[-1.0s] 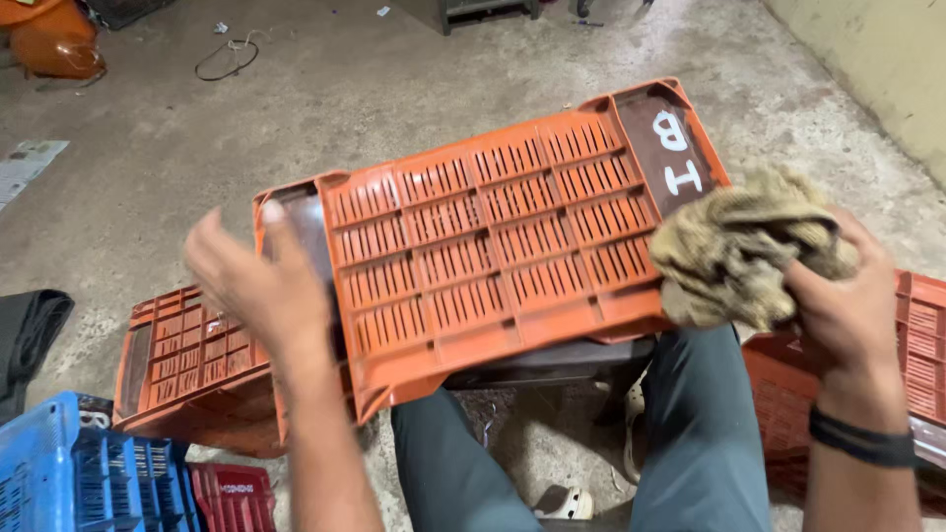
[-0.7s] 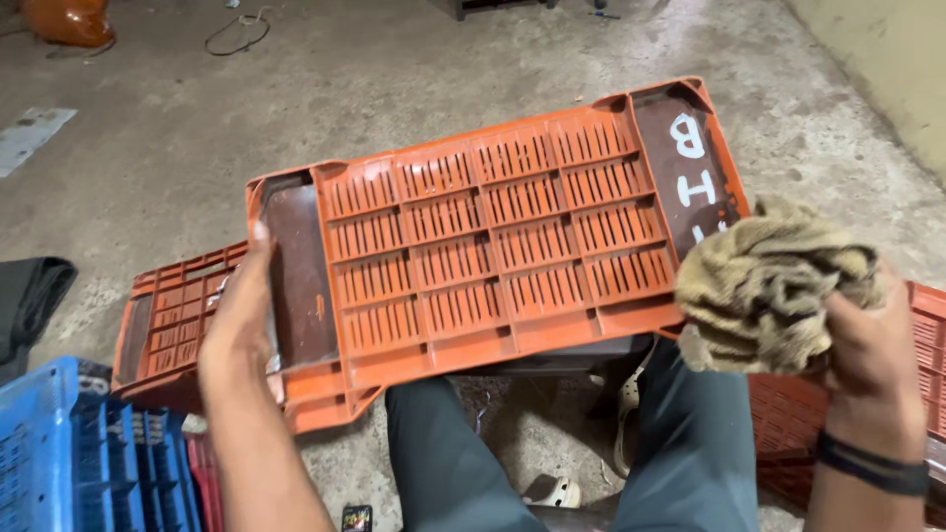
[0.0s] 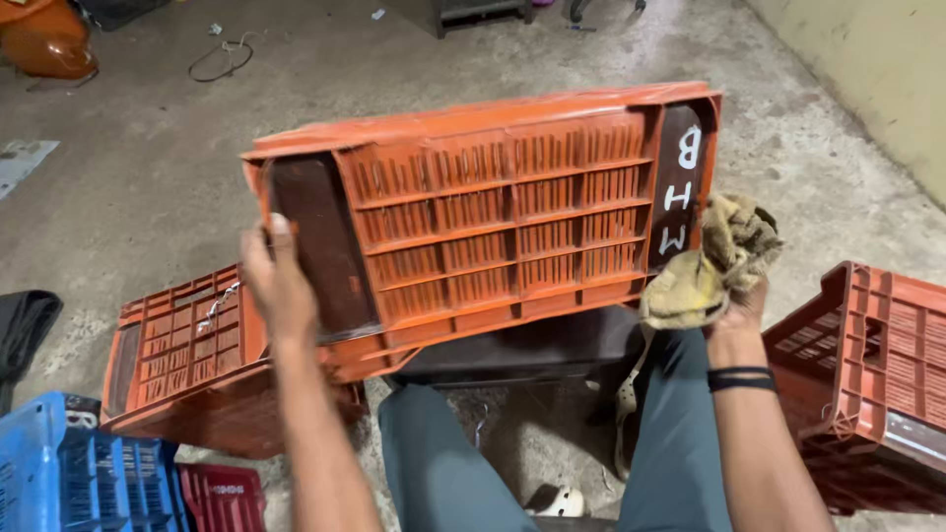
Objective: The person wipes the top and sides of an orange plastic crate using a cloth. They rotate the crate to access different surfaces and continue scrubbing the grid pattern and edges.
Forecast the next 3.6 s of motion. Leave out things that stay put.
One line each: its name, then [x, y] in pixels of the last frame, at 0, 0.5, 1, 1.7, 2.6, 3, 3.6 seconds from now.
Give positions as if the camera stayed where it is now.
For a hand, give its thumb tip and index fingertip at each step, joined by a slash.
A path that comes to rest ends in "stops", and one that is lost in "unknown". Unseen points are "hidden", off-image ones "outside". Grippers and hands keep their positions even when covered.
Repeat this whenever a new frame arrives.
orange plastic crate: [488, 229] [510, 207] [494, 206] [494, 206] [494, 206] [494, 206] [477, 152]
dirty beige cloth: [717, 263] [700, 295] [754, 235] [628, 146] [474, 105] [744, 161] [722, 156]
left hand: [275, 218]/[287, 222] [325, 286]/[318, 261] [326, 340]/[292, 306] [538, 203]/[518, 162] [534, 194]/[525, 165] [342, 182]/[318, 171] [295, 165]/[306, 171]
right hand: [751, 243]/[736, 224] [748, 272]/[723, 251] [748, 248]/[777, 218] [607, 171]/[612, 132] [474, 121]/[461, 100] [756, 114]/[756, 121] [705, 143]/[702, 140]

